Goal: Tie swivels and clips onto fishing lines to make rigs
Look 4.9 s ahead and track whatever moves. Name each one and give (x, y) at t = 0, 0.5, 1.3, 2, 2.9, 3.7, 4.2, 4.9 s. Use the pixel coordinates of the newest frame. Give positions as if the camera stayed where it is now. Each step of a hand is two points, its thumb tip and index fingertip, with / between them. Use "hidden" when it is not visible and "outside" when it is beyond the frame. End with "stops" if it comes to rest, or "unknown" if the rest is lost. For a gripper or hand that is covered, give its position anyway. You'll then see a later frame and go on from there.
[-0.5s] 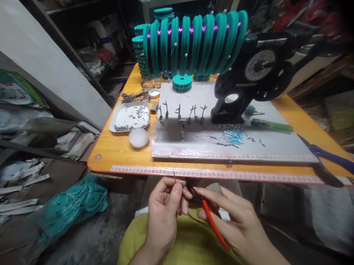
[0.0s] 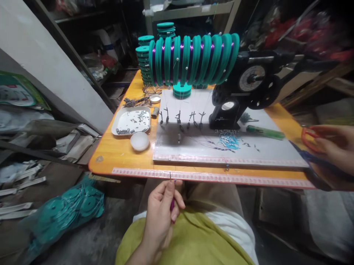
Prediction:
pink-handled needle tool: (172, 199) (147, 181) (110, 155) (117, 155) stops
small blue swivel clip: hidden hidden hidden hidden (244, 146) (228, 171) (202, 181) (211, 186)
fishing line with black fittings: (179, 132) hidden hidden (179, 142) (171, 136) (172, 134) (173, 132) (176, 135)
left hand: (175, 180)/(181, 188) (174, 193)/(179, 201) (129, 151)/(131, 140) (175, 211)/(180, 201) (202, 199)/(212, 200) (212, 184)/(211, 176) (200, 183)/(201, 187) (201, 187)/(201, 191)

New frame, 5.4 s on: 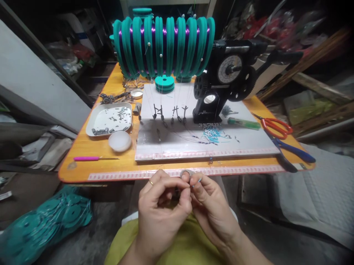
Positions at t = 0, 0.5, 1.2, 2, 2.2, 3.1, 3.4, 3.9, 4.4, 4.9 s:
pink-handled needle tool: (94, 159) (94, 159) (94, 159) (94, 159) (94, 159) (90, 165) hidden hidden hidden hidden
small blue swivel clip: (197, 182) (196, 183) (195, 190) (195, 187) (196, 187) (204, 180) (192, 186) stops
fishing line with black fittings: (158, 134) (152, 129) (155, 135) (149, 131) (146, 131) (143, 115) (142, 114) (145, 115) stops
left hand: (185, 188)/(189, 189) (183, 189)/(188, 192) (180, 194)/(188, 198) (180, 195)/(187, 199) (180, 196)/(187, 199) (111, 181)/(114, 166) (128, 191)/(134, 187) (176, 195)/(185, 192) (177, 195)/(187, 190) (173, 195)/(184, 193)
right hand: (195, 184)/(192, 187) (193, 186)/(191, 187) (187, 194)/(190, 193) (191, 189)/(190, 190) (191, 190)/(190, 191) (195, 181)/(196, 180) (183, 189)/(184, 188) (191, 184)/(192, 186) (191, 184)/(191, 186) (186, 189)/(186, 189)

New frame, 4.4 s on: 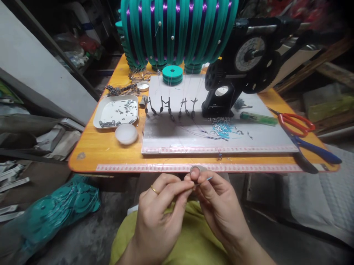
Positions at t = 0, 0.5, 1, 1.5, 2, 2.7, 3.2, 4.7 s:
small blue swivel clip: (205, 180) (203, 183) (201, 183) (199, 188) (196, 192) (202, 181) (204, 184) (199, 183)
left hand: (184, 189)/(195, 186) (181, 189)/(193, 188) (182, 190)/(192, 189) (188, 189)/(193, 191) (190, 186)/(189, 193) (182, 194)/(194, 195) (184, 198)/(195, 199) (177, 192)/(187, 194)
right hand: (201, 180)/(200, 182) (195, 184)/(195, 185) (200, 180)/(196, 184) (195, 189)/(183, 180) (189, 194)/(190, 186) (199, 181)/(198, 182) (200, 185)/(200, 187) (196, 181)/(194, 185)

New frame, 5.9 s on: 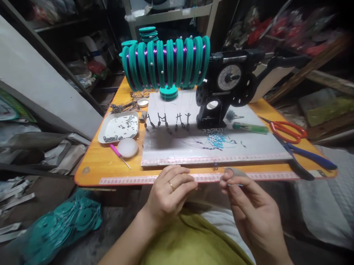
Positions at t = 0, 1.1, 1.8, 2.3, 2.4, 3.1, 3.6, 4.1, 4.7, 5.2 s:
small blue swivel clip: (235, 185) (202, 191) (200, 191) (200, 191) (199, 189) (198, 186) (200, 187) (200, 187) (197, 190) (190, 189)
fishing line with black fittings: (151, 121) (156, 130) (154, 131) (154, 130) (154, 130) (154, 128) (154, 130) (155, 130) (156, 130) (158, 129)
left hand: (193, 187)/(201, 188) (188, 199)/(195, 198) (186, 199)/(193, 200) (185, 197)/(194, 193) (184, 195)/(194, 190) (181, 189)/(187, 194) (178, 189)/(185, 194) (179, 191)/(186, 197) (182, 193)/(191, 195) (180, 192)/(187, 191)
right hand: (229, 187)/(229, 184) (196, 192)/(196, 193) (194, 193)/(194, 193) (194, 192)/(194, 192) (193, 190)/(193, 192) (194, 186)/(194, 189) (196, 188)/(194, 188) (196, 190)/(194, 191) (192, 192)/(193, 195) (227, 172)/(219, 165)

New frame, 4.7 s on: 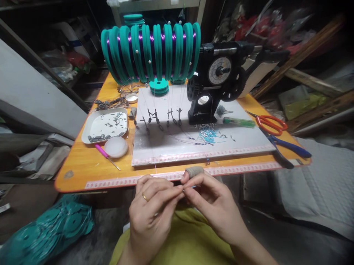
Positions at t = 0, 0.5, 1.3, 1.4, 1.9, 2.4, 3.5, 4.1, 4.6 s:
small blue swivel clip: (190, 187) (183, 186) (182, 184) (183, 184) (178, 188) (179, 190) (179, 192) (181, 193) (182, 196)
left hand: (175, 191)/(185, 192) (173, 190)/(180, 189) (175, 189)/(178, 189) (176, 189)/(180, 189) (172, 192)/(175, 192) (171, 194)/(175, 194) (173, 195)/(176, 196) (173, 197)/(177, 196) (178, 197)/(180, 196)
right hand: (185, 189)/(186, 192) (218, 167)/(211, 160) (248, 154)/(244, 151) (244, 158)/(240, 155) (197, 188)/(200, 182) (194, 190)/(196, 185) (192, 189)/(196, 185) (187, 193)/(192, 188) (189, 199)/(190, 191)

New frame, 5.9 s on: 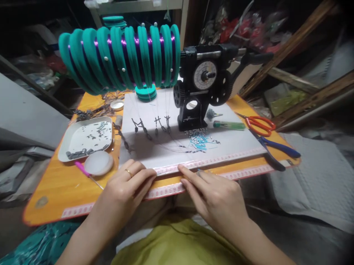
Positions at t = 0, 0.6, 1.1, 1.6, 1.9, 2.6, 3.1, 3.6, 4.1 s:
fishing line with black fittings: (124, 141) (128, 137) (131, 135) (132, 136) (128, 137) (134, 145) (128, 147) (126, 149) (124, 147)
left hand: (150, 177)/(156, 176) (156, 177)/(161, 174) (155, 177)/(162, 173) (151, 176)/(158, 174) (150, 176)/(158, 175) (149, 197)/(154, 195) (153, 202)/(148, 198) (148, 212)/(148, 209) (138, 211)/(130, 207)
right hand: (187, 179)/(179, 166) (203, 176)/(197, 162) (204, 178)/(198, 162) (205, 179)/(198, 163) (205, 178)/(198, 162) (170, 198)/(163, 196) (163, 210)/(158, 211) (161, 210)/(157, 213) (151, 212)/(133, 206)

